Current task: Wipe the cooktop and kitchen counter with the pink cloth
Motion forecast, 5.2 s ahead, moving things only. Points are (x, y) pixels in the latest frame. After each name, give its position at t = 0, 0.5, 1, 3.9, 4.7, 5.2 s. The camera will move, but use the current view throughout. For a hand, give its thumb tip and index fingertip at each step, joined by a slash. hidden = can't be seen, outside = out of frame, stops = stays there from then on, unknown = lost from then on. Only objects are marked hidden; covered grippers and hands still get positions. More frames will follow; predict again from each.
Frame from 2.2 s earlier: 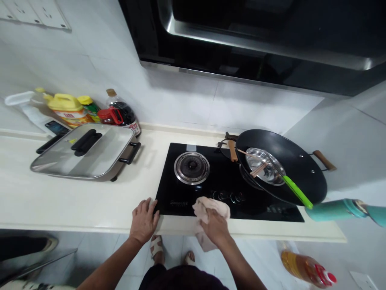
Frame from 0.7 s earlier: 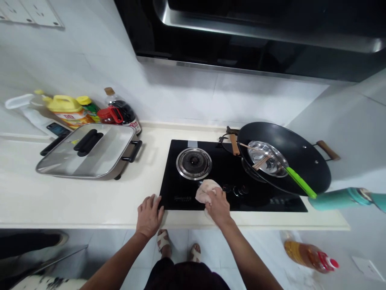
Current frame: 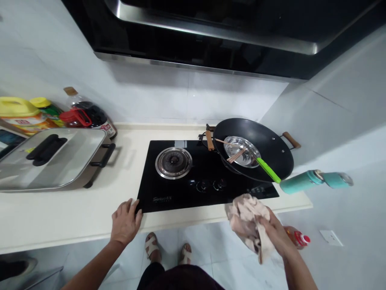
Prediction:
pink cloth: (250, 223) (241, 203) (208, 208) (140, 177) (150, 156) (183, 144)
right hand: (258, 214)/(254, 205) (232, 200)/(238, 189) (204, 201)/(212, 195) (133, 179)/(131, 173) (185, 171)/(194, 169) (187, 174)/(193, 171)

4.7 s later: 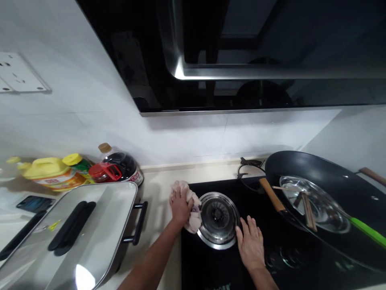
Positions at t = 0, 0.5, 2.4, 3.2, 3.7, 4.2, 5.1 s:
pink cloth: (187, 205) (220, 184) hidden (187, 222) (176, 271) outside outside
left hand: (191, 200)/(187, 189) (226, 181)/(225, 170) unknown
right hand: (237, 230)/(242, 220) (237, 230)/(240, 221) (240, 233)/(245, 224) (241, 231)/(245, 222) (241, 232)/(246, 223) (243, 232)/(247, 223) (244, 260)/(244, 241)

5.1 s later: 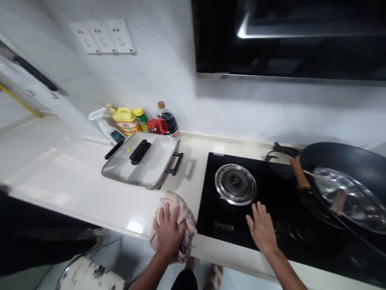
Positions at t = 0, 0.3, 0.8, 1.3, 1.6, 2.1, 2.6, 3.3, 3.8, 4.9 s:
pink cloth: (175, 225) (189, 215) (210, 172) (210, 174) (209, 216) (240, 214) (262, 188) (270, 202) (242, 220) (261, 257)
left hand: (179, 220)/(177, 207) (193, 206)/(194, 197) (216, 167)/(217, 160) (216, 172)/(216, 162) (213, 215)/(219, 202) (248, 220)/(256, 212) (273, 186)/(279, 180) (277, 207)/(287, 210) (248, 232)/(256, 227) (197, 207)/(195, 198)
right hand: (249, 216)/(253, 206) (256, 242)/(253, 231) (258, 242)/(257, 233) (259, 242)/(258, 233) (260, 242)/(258, 233) (307, 255)/(304, 249) (311, 253)/(310, 248) (311, 254)/(310, 248) (311, 254)/(311, 250) (272, 255)/(271, 235)

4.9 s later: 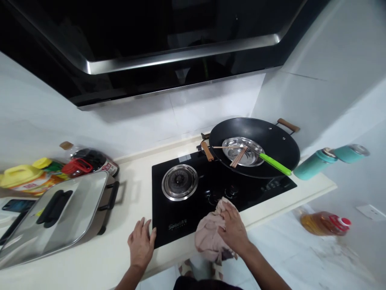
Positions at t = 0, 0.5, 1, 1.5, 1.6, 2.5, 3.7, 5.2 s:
pink cloth: (215, 234) (221, 230) (229, 217) (235, 215) (241, 213) (224, 180) (209, 221) (273, 198)
right hand: (221, 227)/(217, 211) (216, 199)/(216, 196) (211, 185)/(209, 185) (224, 215)/(224, 206) (234, 215)/(231, 206) (221, 185)/(214, 175) (208, 235)/(205, 219) (259, 184)/(264, 177)

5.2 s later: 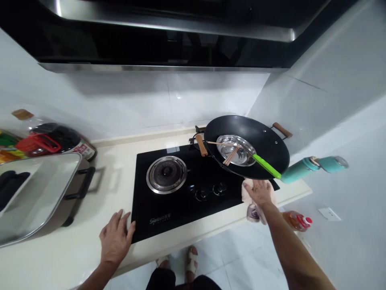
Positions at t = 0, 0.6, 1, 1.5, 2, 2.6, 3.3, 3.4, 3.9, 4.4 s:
pink cloth: (256, 198) (214, 212) (188, 223) (188, 214) (133, 239) (171, 231) (93, 261) (89, 265) (148, 251) (185, 206)
left hand: (131, 222)/(129, 214) (132, 223)/(130, 214) (132, 224)/(130, 215) (132, 227)/(131, 215) (114, 240)/(115, 222) (172, 253)/(175, 231) outside/(91, 266) outside/(95, 261) (118, 283)/(126, 247) (75, 268)/(84, 253)
right hand: (245, 184)/(251, 177) (202, 221)/(207, 211) (169, 235)/(171, 219) (174, 204)/(181, 194) (124, 241)/(123, 224) (186, 237)/(187, 233) (99, 288)/(100, 267) outside/(94, 268) (153, 245)/(169, 225) (180, 205)/(187, 193)

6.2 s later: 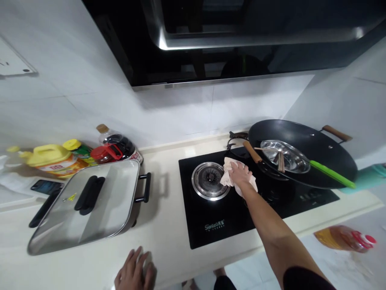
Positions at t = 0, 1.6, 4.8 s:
pink cloth: (236, 175) (277, 215) outside
left hand: (147, 268)/(147, 256) (148, 264)/(148, 252) outside
right hand: (231, 171)/(231, 164) (278, 214)/(282, 207) unknown

